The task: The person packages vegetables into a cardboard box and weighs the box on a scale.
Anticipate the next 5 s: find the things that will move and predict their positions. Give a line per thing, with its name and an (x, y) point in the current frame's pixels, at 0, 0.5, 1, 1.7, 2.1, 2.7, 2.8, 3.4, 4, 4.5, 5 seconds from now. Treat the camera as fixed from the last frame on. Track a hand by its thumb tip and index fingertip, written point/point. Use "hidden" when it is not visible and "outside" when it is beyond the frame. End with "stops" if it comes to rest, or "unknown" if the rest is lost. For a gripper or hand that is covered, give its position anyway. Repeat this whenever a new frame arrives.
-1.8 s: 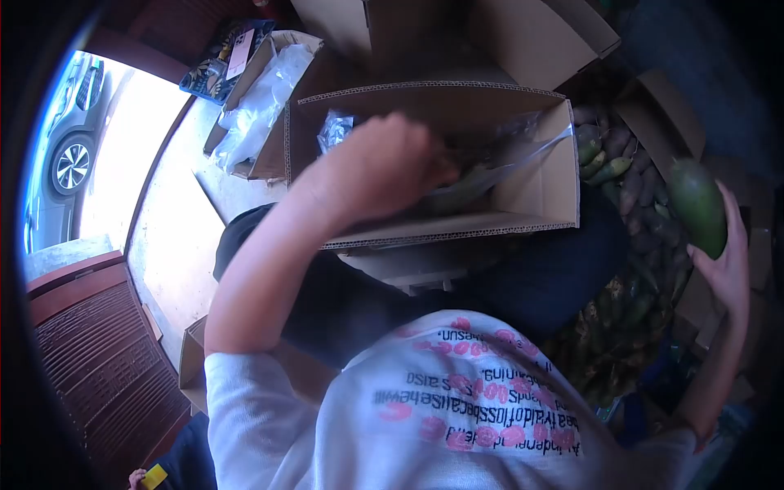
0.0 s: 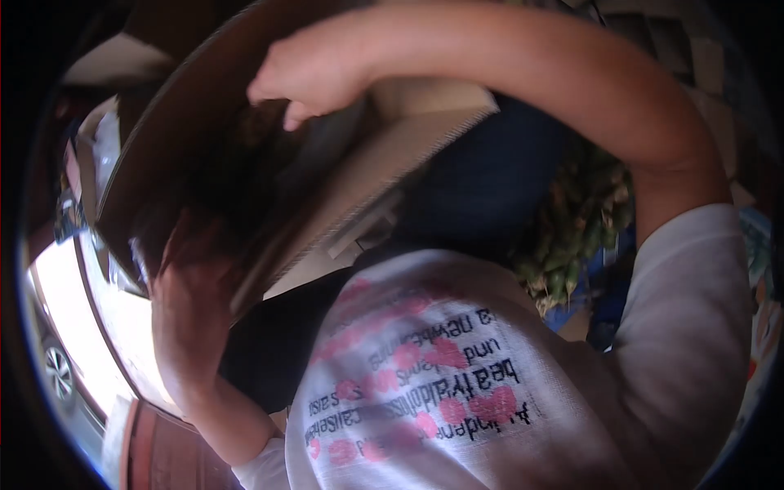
plump green radish with thin root: hidden (488, 93) (488, 93) (488, 93) (488, 93) (488, 93) (488, 93) (494, 81) (560, 112) (604, 157) (637, 113)
left hand: (219, 269)/(229, 262) (191, 261)/(184, 247) (196, 263)/(166, 233) (208, 255)/(195, 225) (245, 232)/(233, 199) (323, 191)/(316, 156) (329, 188)/(324, 154) (239, 231)/(235, 195) (611, 45)/(610, 13) (630, 121)/(616, 110) outside
right hand: (293, 118)/(276, 96) (580, 188)/(584, 173) (503, 246)/(525, 225) (502, 229)/(508, 206) (456, 234)/(448, 218) (481, 233)/(480, 208) (495, 218)/(497, 193) (490, 90)/(516, 93) (585, 127)/(560, 113) (631, 184)/(605, 153) (652, 144)/(665, 109)

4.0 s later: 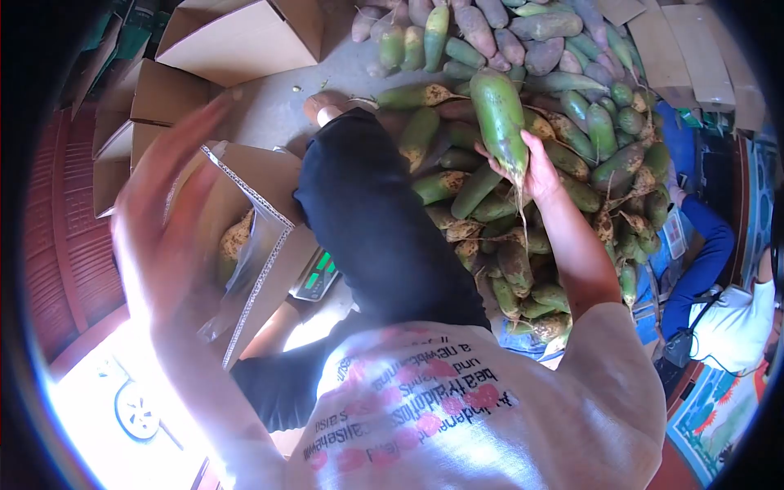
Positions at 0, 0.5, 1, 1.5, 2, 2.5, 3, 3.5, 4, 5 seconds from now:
plump green radish with thin root: (500, 122) (539, 166) (574, 77) (133, 183) (253, 238) (279, 186) (263, 204) (285, 218) (291, 219) (276, 203)
clear plastic liner bag: (243, 263) (243, 263) (243, 263) (242, 261) (237, 293) (236, 291) (232, 284) (231, 291) stops
left hand: (215, 170)/(220, 115) (522, 105)/(506, 100) (248, 3)/outside (232, 298)/(234, 294) (241, 319)/(247, 317) (241, 318)/(248, 316) (243, 318)/(250, 314) (244, 321)/(250, 315) (242, 319)/(247, 312) (242, 339)/(241, 337)
right hand: (522, 130)/(492, 126) (572, 195)/(532, 162) (609, 111)/(595, 47) (127, 216)/(84, 196) (236, 233)/(226, 232) (281, 217)/(274, 207) (276, 252)/(279, 245) (268, 215)/(265, 215) (276, 212)/(270, 208) (513, 274)/(519, 270)

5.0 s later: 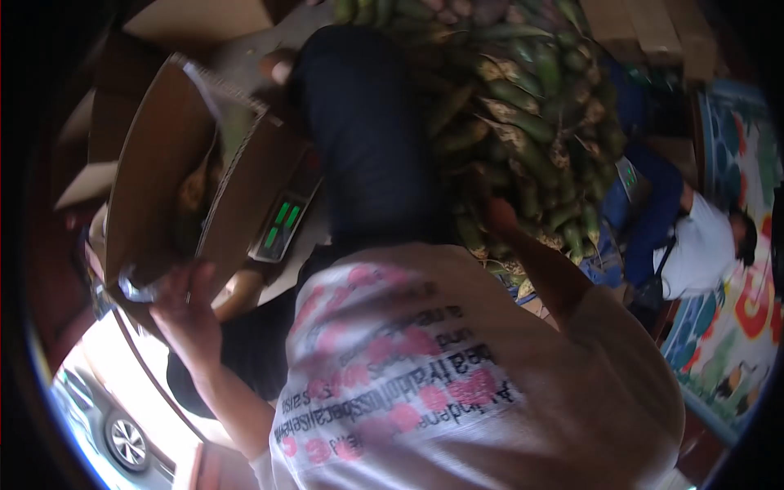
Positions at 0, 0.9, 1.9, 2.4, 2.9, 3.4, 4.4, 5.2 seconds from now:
long slender green radish: (529, 154) (519, 163) (526, 81) outside outside (133, 127) hidden hidden
clear plastic liner bag: (198, 202) (198, 202) (198, 202) (198, 202) (198, 202) (173, 243) (193, 207) (193, 207)
left hand: (199, 267)/(198, 265) (269, 230)/(274, 197) (533, 42)/(511, 12) outside unknown
right hand: (478, 204)/(483, 201) (524, 161)/(528, 155) (529, 116)/(546, 71) outside unknown

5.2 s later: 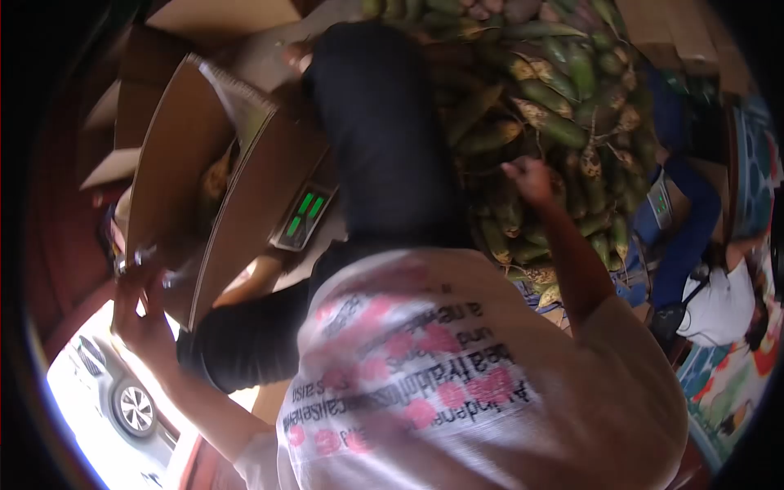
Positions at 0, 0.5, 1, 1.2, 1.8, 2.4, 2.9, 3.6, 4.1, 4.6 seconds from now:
thick green radish with mottled tip: (506, 206) (506, 206) (506, 206) (506, 206) (506, 206) (506, 206) (500, 195) (551, 118) (545, 101) (555, 96)
left hand: (151, 275)/(149, 267) (214, 255)/(220, 244) (218, 237)/(221, 210) (213, 241)/(211, 214) (180, 277)/(174, 253) (162, 252)/(158, 230) (162, 262)/(160, 238) (540, 77)/(515, 26) (527, 29)/(513, 14) (541, 30)/(540, 36)
right hand: (506, 165)/(514, 168) (522, 186)/(524, 176) (557, 200)/(558, 206) (577, 150)/(585, 145) (628, 95)/(647, 107) (628, 106)/(645, 114) (497, 220)/(517, 194) (556, 114)/(535, 93) (545, 128)/(542, 84) (562, 126)/(555, 82)

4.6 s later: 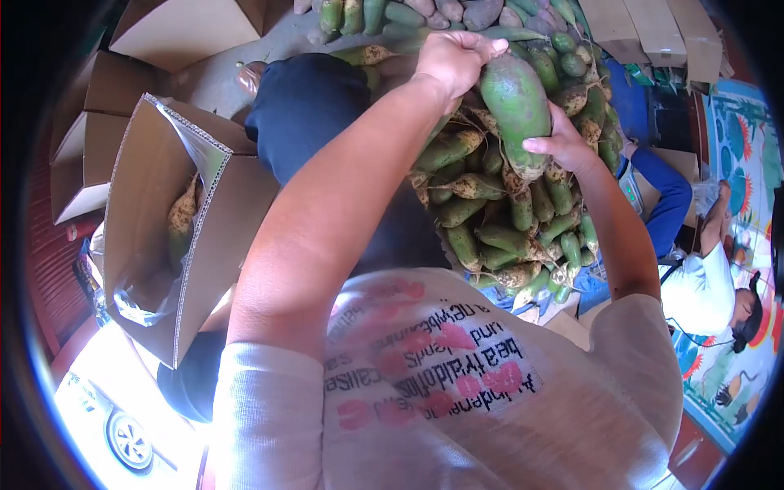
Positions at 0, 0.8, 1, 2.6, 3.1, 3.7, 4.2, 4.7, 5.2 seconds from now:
thick green radish with mottled tip: (517, 113) (528, 17) outside (178, 225) (170, 231) stops
clear plastic liner bag: (174, 245) (174, 245) (174, 245) (174, 245) (174, 245) (174, 245) (158, 248) (186, 237) (181, 240)
left hand: (503, 44)/(501, 51) outside outside (141, 334)/(125, 322) (93, 315)/(81, 309) (88, 324)/(79, 317) (137, 293)/(134, 286) (236, 227)/(234, 203) (225, 223)/(220, 197)
right hand: (525, 142)/(517, 95) (538, 56)/outside outside (187, 235)/(156, 219) outside (514, 39)/(505, 18) (148, 154)/(142, 146) (154, 164)/(169, 138) (151, 164)/(148, 136)

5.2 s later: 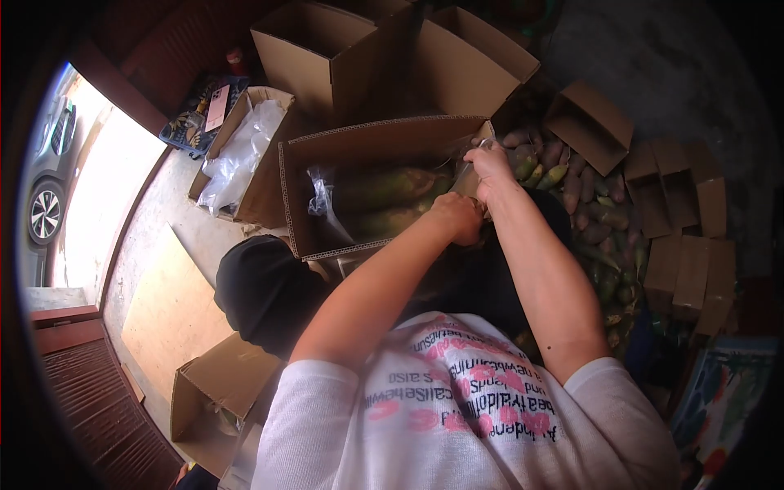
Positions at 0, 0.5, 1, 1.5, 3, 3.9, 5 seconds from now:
left hand: (473, 236)/(472, 219) (477, 240)/(480, 216) (353, 185)/(335, 184) (395, 165)/(402, 166) (372, 167)/(369, 174) (388, 172)/(395, 170) (375, 178)/(363, 170)
right hand: (463, 155)/(472, 139) (464, 140)/(454, 127) (459, 155)/(444, 143) (412, 170)/(401, 157) (418, 161)/(419, 164) (413, 167)/(402, 162) (443, 184)/(416, 184)

